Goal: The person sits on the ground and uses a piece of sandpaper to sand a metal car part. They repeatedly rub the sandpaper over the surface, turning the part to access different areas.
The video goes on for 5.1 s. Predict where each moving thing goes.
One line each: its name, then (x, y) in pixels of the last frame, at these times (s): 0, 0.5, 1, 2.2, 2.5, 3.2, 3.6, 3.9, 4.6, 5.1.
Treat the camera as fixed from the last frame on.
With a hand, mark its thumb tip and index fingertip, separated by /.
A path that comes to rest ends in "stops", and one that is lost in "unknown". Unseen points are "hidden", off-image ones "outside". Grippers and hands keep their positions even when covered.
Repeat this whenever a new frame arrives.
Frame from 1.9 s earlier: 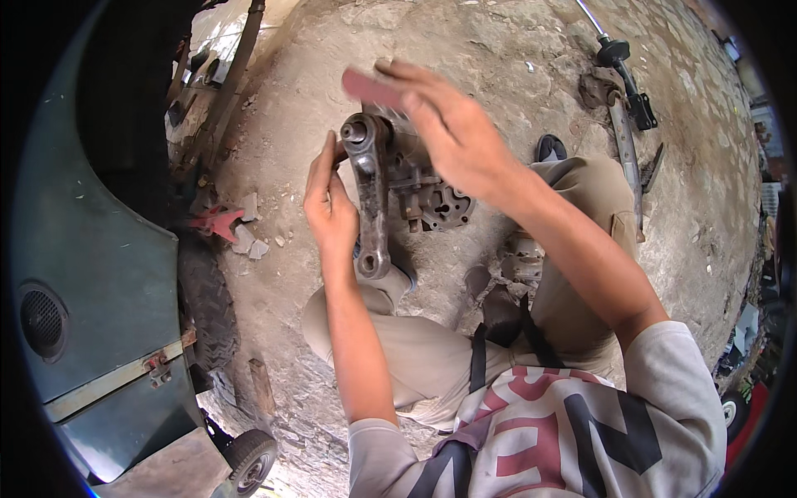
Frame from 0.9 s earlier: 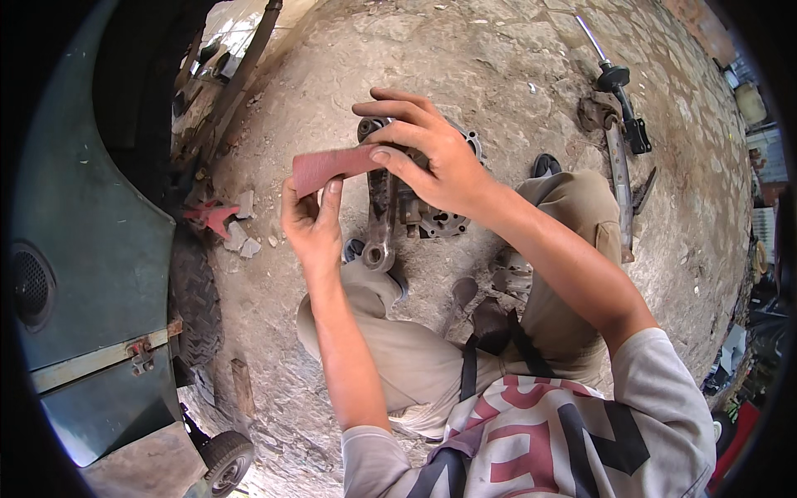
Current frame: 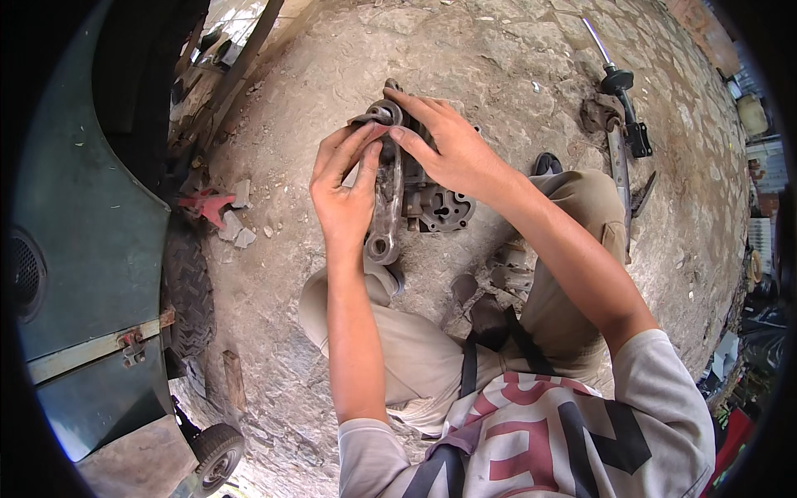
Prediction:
piece of red-and-grey sandpaper: (372, 124) (352, 120) (354, 111) (360, 107) (363, 104) (366, 117) (337, 144) (316, 165) (350, 139) (474, 56)
metal steering gearbox with arm: (415, 187) (414, 186) (412, 185) (415, 171) (417, 171) (417, 177) (413, 174) (412, 176) (377, 208) (414, 181)
left hand: (376, 149)/(366, 122) (364, 131)/(368, 127) (352, 122)/(374, 127) (356, 143)/(352, 107) (366, 146)/(360, 111) (374, 151)/(363, 118) (340, 157)/(333, 134) (318, 168)/(318, 165) (328, 153)/(324, 137) (365, 149)/(379, 119)
right hand: (393, 134)/(391, 91) (393, 137)/(393, 92) (395, 134)/(394, 90) (386, 127)/(379, 97) (382, 127)/(375, 99) (384, 127)/(375, 96) (393, 126)/(382, 95) (412, 121)/(404, 89) (362, 152)/(341, 88) (469, 72)/(469, 58)

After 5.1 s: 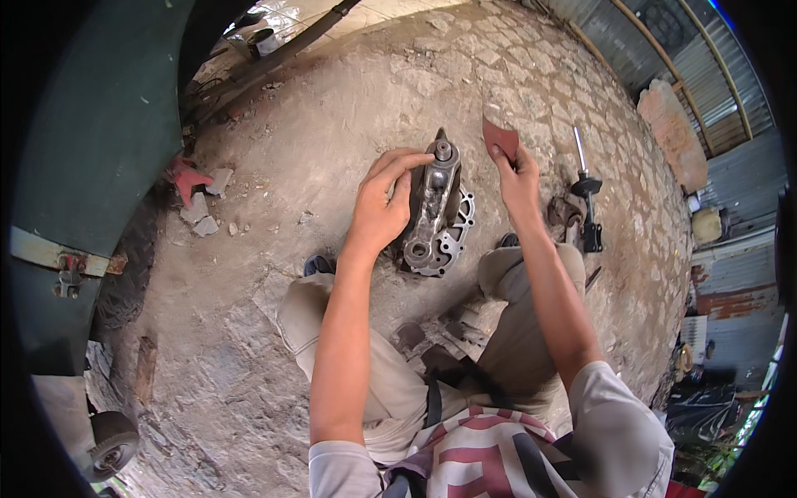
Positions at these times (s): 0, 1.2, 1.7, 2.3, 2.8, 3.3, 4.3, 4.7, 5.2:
piece of red-and-grey sandpaper: (499, 134) (431, 162) (433, 153) (433, 156) (444, 142) (437, 151) (424, 147) stops
metal steering gearbox with arm: (436, 214) (421, 228) (420, 219) (419, 222) (421, 218) (438, 212) (444, 211) (438, 213) (436, 212)
left hand: (405, 174)/(428, 155) (380, 212)/(393, 196) (385, 212)/(392, 199) (390, 213)/(393, 200) (384, 210)/(387, 194) (387, 164)/(404, 144) (393, 164)/(416, 137) (377, 168)/(403, 142) (377, 179)/(403, 142)
right hand: (492, 146)/(494, 135) (442, 182)/(424, 159) (448, 170)/(430, 150) (441, 176)/(425, 157) (457, 160)/(446, 138) (443, 171)/(435, 133) (420, 187)/(418, 148) stops

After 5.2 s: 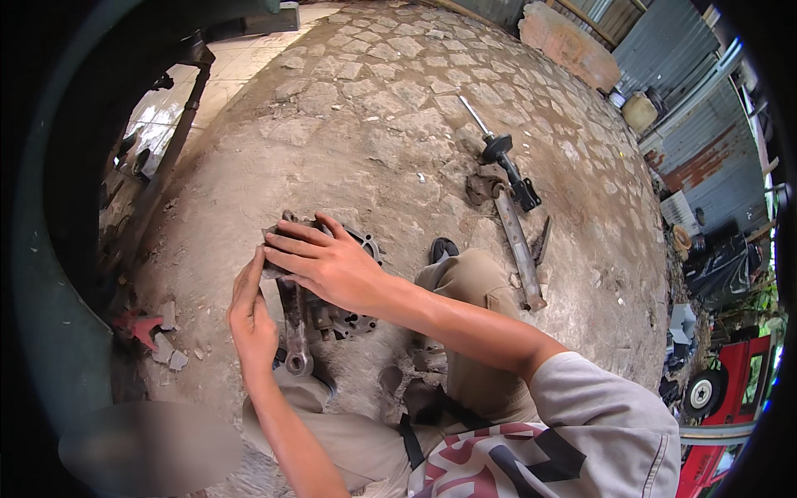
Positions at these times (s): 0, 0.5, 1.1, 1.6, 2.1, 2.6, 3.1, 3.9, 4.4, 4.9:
metal steering gearbox with arm: (320, 295) (313, 306) (310, 309) (311, 306) (322, 299) (316, 293) stops
left hand: (254, 294)/(257, 249) (262, 285)/(273, 259) (267, 278)/(273, 252) (267, 285)/(277, 259) (255, 297)/(265, 268) (245, 294)/(251, 268) (247, 300)/(256, 274) (249, 298)/(255, 269) (269, 294)/(265, 261) (275, 279)/(269, 265)
right hand: (290, 280)/(266, 250) (300, 278)/(273, 252) (303, 259)/(275, 241) (298, 263)/(273, 242) (290, 276)/(271, 252) (280, 278)/(259, 253) (284, 283)/(261, 259) (289, 276)/(259, 255) (294, 277)/(269, 245) (301, 267)/(269, 241)

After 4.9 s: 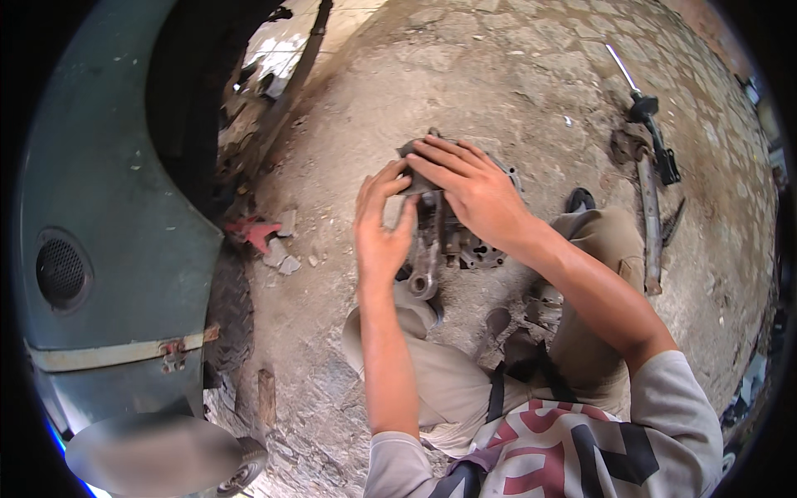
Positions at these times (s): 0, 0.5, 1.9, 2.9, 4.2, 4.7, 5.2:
piece of red-and-grey sandpaper: (417, 166) (417, 167) (434, 166) (431, 166) (442, 170) (431, 163) (394, 161)
metal steering gearbox with arm: (453, 227) (453, 227) (475, 210) (470, 210) (475, 212) (476, 212) (476, 203)
left hand: (414, 196)/(410, 181) (407, 198)/(412, 173) (441, 201)/(433, 162) (442, 191)/(429, 156) (447, 197)/(436, 163) (440, 190)/(432, 160) (399, 178)/(382, 153)
right hand: (444, 187)/(413, 156) (448, 189)/(415, 156) (472, 164)/(465, 140) (469, 126)/(462, 117) (470, 129)/(464, 120) (469, 137)/(463, 126) (466, 128)/(460, 118)

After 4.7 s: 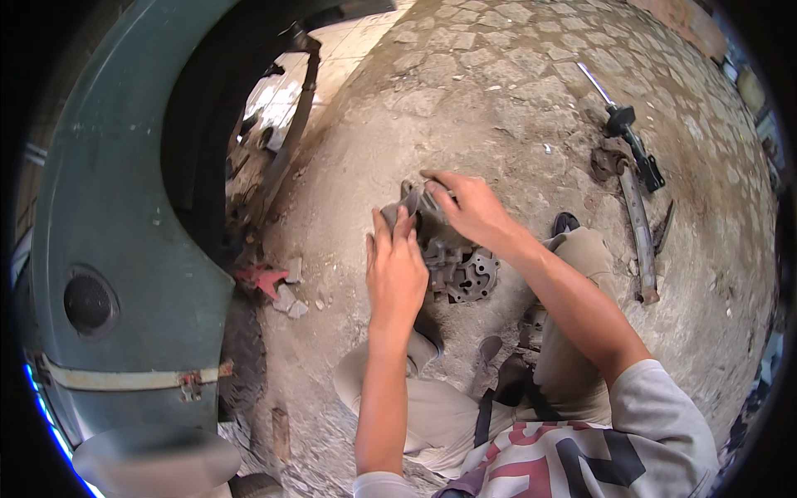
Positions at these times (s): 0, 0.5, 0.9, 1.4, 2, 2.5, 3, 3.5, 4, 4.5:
piece of red-and-grey sandpaper: (401, 212) (368, 213) (393, 196) (396, 210) (400, 218) (396, 209) stops
left hand: (410, 234)/(402, 209) (372, 227)/(358, 207) (399, 229)/(389, 200) (406, 236)/(397, 214) (410, 242)/(400, 218) (408, 234)/(397, 211) (406, 237)/(398, 215) (407, 237)/(399, 216) (400, 226)/(394, 213) (400, 232)/(395, 216)
right hand: (431, 185)/(428, 175) (425, 178)/(423, 168) (423, 182)/(421, 173) (423, 184)/(420, 171) (422, 189)/(421, 177) (424, 186)/(423, 175) (428, 184)/(424, 171) (419, 189)/(416, 180) (419, 195)/(416, 184) (419, 200)/(417, 193)

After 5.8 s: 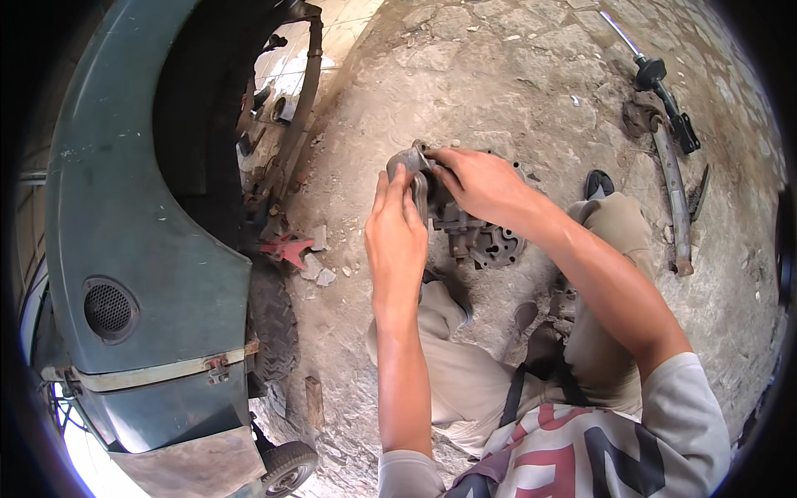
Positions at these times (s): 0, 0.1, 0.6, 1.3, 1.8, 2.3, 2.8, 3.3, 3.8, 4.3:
piece of red-and-grey sandpaper: (403, 166) (408, 168) (408, 165) (409, 173) (400, 164) (398, 158) (403, 163) (407, 169) (404, 165) (377, 225)
left hand: (407, 197)/(400, 169) (409, 195)/(404, 166) (419, 191)/(409, 164) (419, 197)/(411, 172) (402, 191)/(402, 166) (402, 185)/(398, 161) (409, 189)/(402, 165) (411, 195)/(404, 168) (411, 196)/(403, 169) (370, 229)/(369, 218)
right hand: (438, 170)/(436, 157) (438, 160)/(436, 146) (450, 159)/(443, 144) (459, 147)/(453, 135) (453, 156)/(444, 141) (451, 159)/(444, 147) (459, 149)/(453, 137) (465, 144)/(457, 130) (459, 139)/(451, 126) (459, 149)/(454, 136)

